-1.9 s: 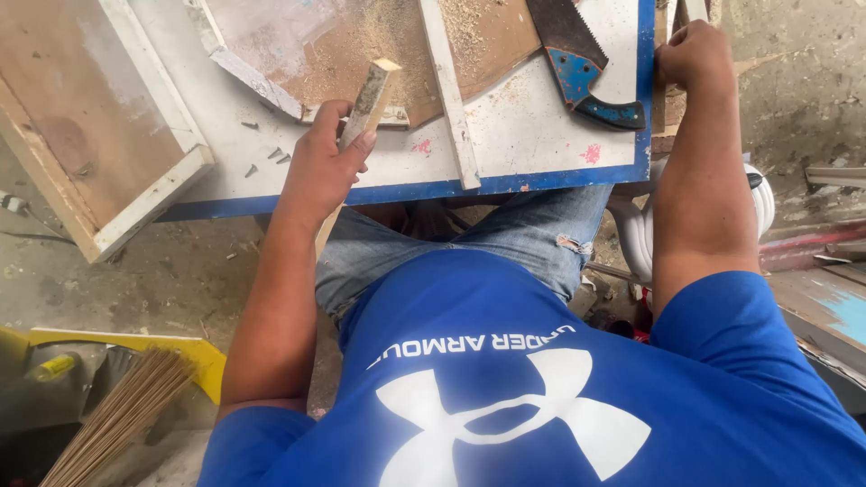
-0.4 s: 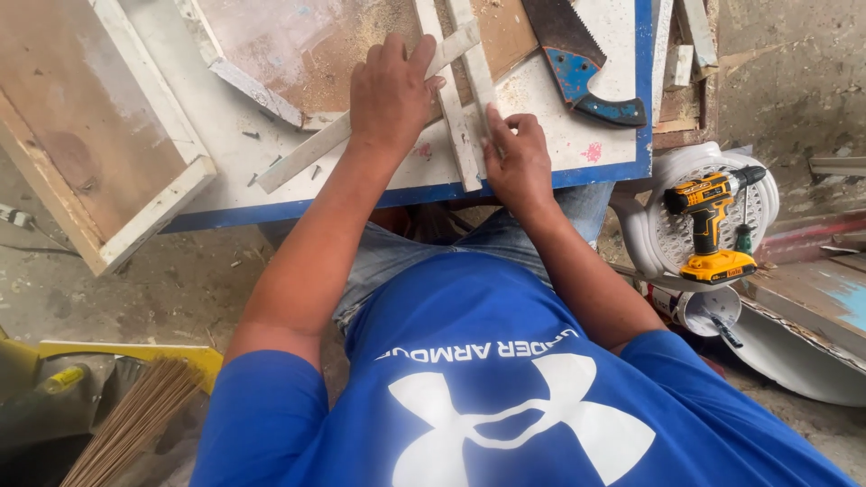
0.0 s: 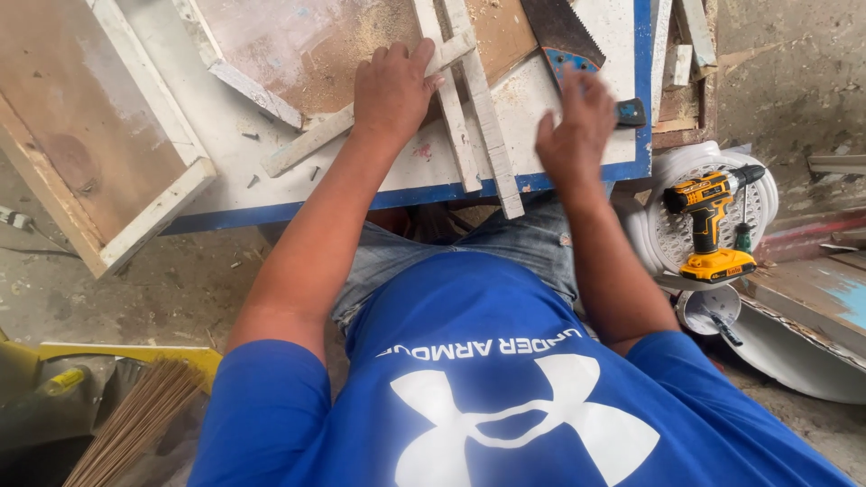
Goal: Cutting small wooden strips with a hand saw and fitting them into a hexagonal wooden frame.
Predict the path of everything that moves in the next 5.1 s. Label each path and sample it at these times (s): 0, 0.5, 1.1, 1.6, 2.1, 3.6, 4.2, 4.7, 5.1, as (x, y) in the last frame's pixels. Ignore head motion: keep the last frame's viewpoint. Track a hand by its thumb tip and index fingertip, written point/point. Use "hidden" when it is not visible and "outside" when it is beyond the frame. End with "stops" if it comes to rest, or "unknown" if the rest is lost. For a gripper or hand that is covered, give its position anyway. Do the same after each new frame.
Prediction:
hand saw with blue handle: (567, 47) (552, 55) (515, 79) (508, 75) (512, 101) (518, 104) (509, 55) (521, 91) (507, 49)
left hand: (438, 77)/(423, 59) (458, 77)/(429, 43) (485, 68)/(462, 49) (491, 36)/(473, 45) (488, 37)/(474, 49) (491, 32)/(466, 53) (454, 34)/(428, 22) (452, 28)/(423, 83) (450, 33)/(425, 84)
right hand: (551, 111)/(564, 65) (572, 119)/(575, 63) (522, 152)/(536, 109) (508, 154)/(525, 109) (517, 179)/(525, 136) (531, 191)/(536, 150) (514, 135)/(528, 81) (532, 175)/(546, 136) (522, 124)/(528, 81)

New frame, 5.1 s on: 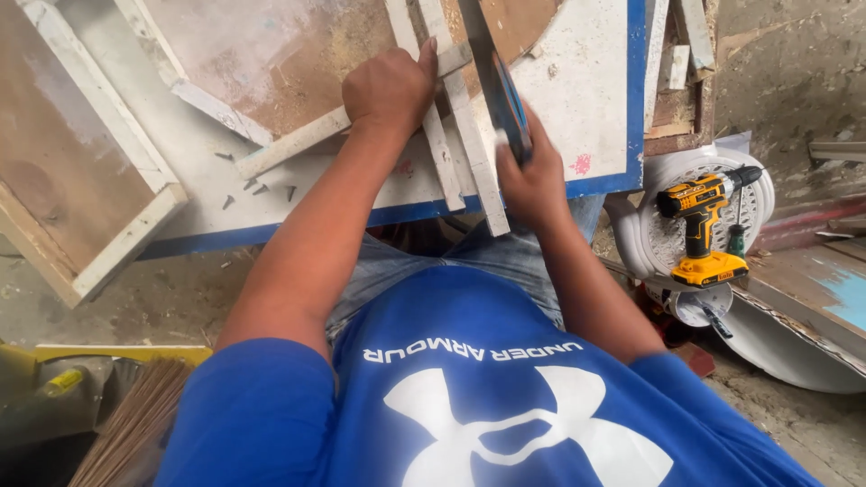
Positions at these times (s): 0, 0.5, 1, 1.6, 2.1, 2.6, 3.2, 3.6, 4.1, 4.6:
hand saw with blue handle: (490, 68) (512, 150) (513, 153) (508, 132) (493, 75) (485, 46) (483, 46) (516, 167) (513, 150) (491, 79)
right hand: (506, 146)/(513, 98) (528, 245)/(540, 203) (526, 254)/(544, 209) (527, 230)/(538, 185) (512, 160)/(515, 119) (497, 122)/(503, 69) (496, 122)/(488, 86) (541, 274)/(541, 244) (536, 250)/(545, 199) (513, 165)/(511, 113)

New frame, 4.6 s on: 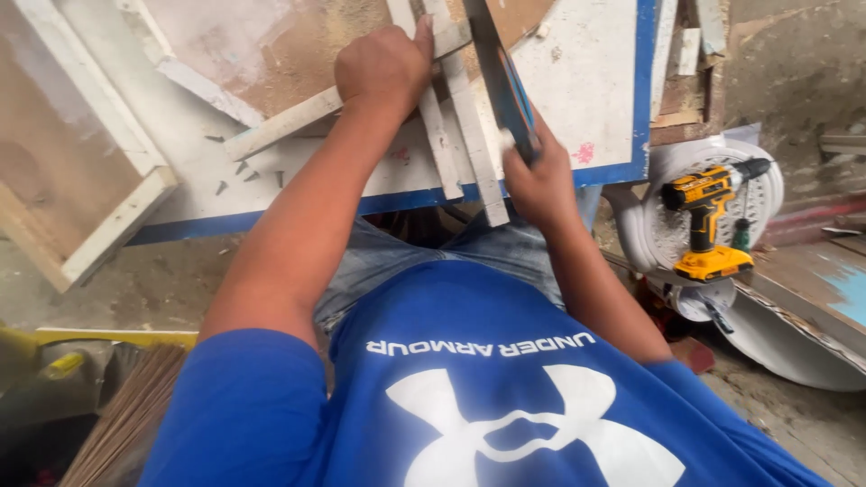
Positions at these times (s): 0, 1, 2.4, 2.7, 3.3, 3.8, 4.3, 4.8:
hand saw with blue handle: (492, 61) (502, 104) (488, 33) (521, 158) (520, 153) (491, 78) (473, 9) (497, 111)
right hand: (513, 152)/(513, 98) (520, 199)/(519, 157) (498, 113)/(496, 63) (547, 274)/(548, 277) (544, 265)/(543, 238) (512, 187)/(516, 140) (494, 110)/(490, 61) (515, 214)/(515, 167)

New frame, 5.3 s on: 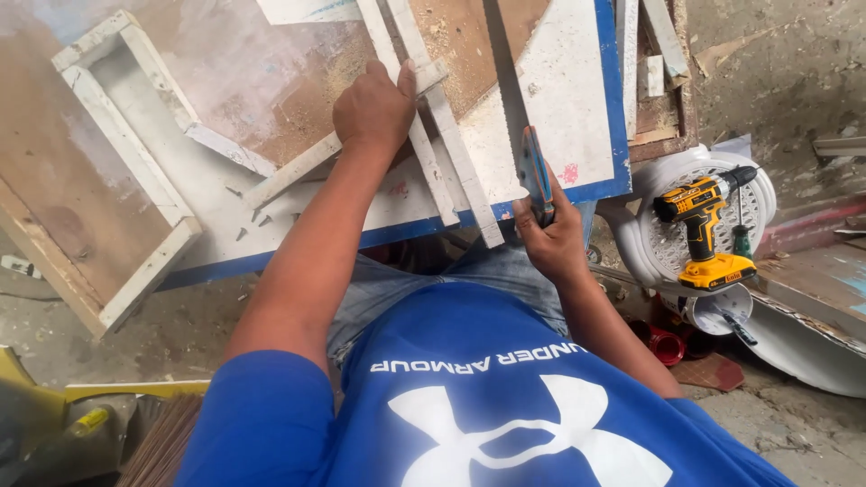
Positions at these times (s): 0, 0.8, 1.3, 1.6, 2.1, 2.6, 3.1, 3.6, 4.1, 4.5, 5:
short white wooden strip: (346, 137) (342, 142) (353, 152) stops
hand saw with blue handle: (516, 115) (487, 125) (479, 126) (479, 129) (471, 105) (493, 166) (487, 155) (462, 94) (457, 73) (495, 172) (482, 140)
left hand: (407, 64)/(384, 92) (440, 98)/(427, 94) (438, 100)/(438, 97) (438, 103)/(435, 95) (420, 108)/(437, 94) (422, 104)/(439, 97) (423, 104)/(435, 94) (421, 108)/(435, 96) (425, 108)/(434, 93) (441, 105)/(437, 92) (442, 105)/(436, 94)
right hand: (517, 204)/(537, 157) (522, 204)/(512, 165) (512, 204)/(506, 165) (513, 205)/(507, 169) (512, 174)/(496, 153) (537, 252)/(522, 219) (526, 231)/(509, 195) (498, 161)/(489, 133) (498, 139)/(473, 137) (543, 259)/(524, 229) (520, 218)/(503, 188)

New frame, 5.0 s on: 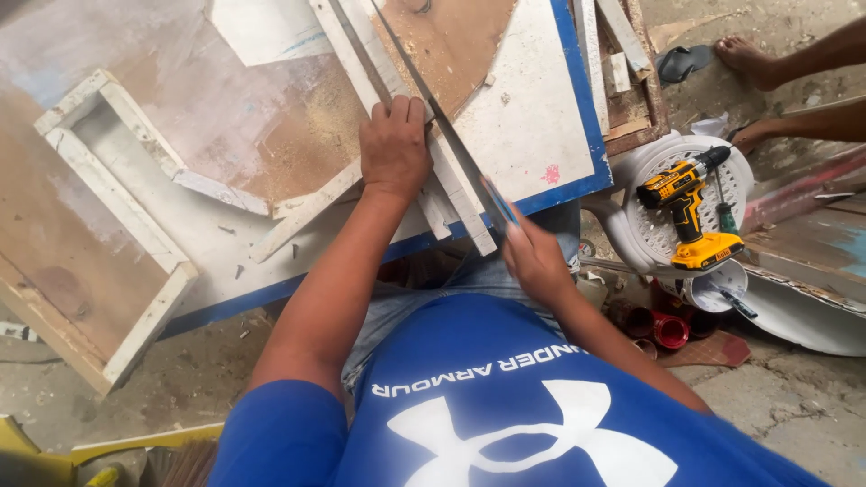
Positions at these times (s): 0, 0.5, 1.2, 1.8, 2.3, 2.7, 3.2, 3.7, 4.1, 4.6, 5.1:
short white wooden strip: (344, 183) (343, 183) (344, 184) (344, 182) (344, 182) (344, 181) (342, 184) (342, 189) (342, 186) (335, 176) (332, 169)
hand saw with blue handle: (464, 156) (424, 91) (482, 193) (484, 195) (466, 162) (433, 101) (458, 152) (492, 211) (438, 133) (540, 167) (490, 181)
left hand: (422, 126)/(415, 116) (422, 129)/(413, 115) (421, 127)/(414, 117) (426, 115)/(415, 114) (401, 129)/(413, 120) (405, 125)/(414, 115) (420, 127)/(413, 116) (417, 133)/(415, 126) (413, 131)/(411, 126) (412, 102)/(408, 94) (424, 112)/(417, 110)
right hand: (509, 226)/(490, 198) (466, 147)/(453, 121) (532, 268)/(509, 239) (536, 271)/(520, 231) (509, 225)/(491, 192) (475, 155)/(453, 145) (504, 220)/(489, 196) (548, 291)/(526, 262) (474, 189)/(463, 168) (563, 264)/(562, 231) (523, 268)/(529, 220)

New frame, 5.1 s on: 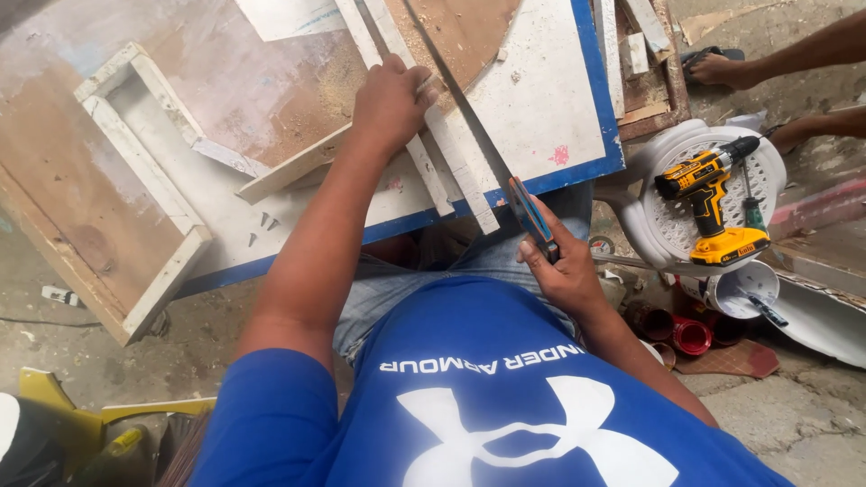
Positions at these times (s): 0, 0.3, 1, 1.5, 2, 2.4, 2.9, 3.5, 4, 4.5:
hand saw with blue handle: (492, 156) (489, 148) (492, 141) (477, 127) (492, 101) (487, 124) (505, 162) (461, 115) (487, 142) (480, 149)
left hand: (431, 87)/(426, 86) (425, 82)/(413, 92) (437, 75)/(408, 96) (436, 77)/(407, 96) (435, 79)/(411, 92) (436, 89)/(420, 88) (439, 98)/(425, 100) stops
right hand: (523, 245)/(531, 197) (522, 232)/(528, 188) (537, 221)/(535, 180) (519, 205)/(516, 163) (518, 171)/(514, 128) (522, 204)/(521, 160) (544, 247)/(544, 203) (490, 186)/(490, 146) (515, 222)/(514, 178) (511, 228)/(509, 188)

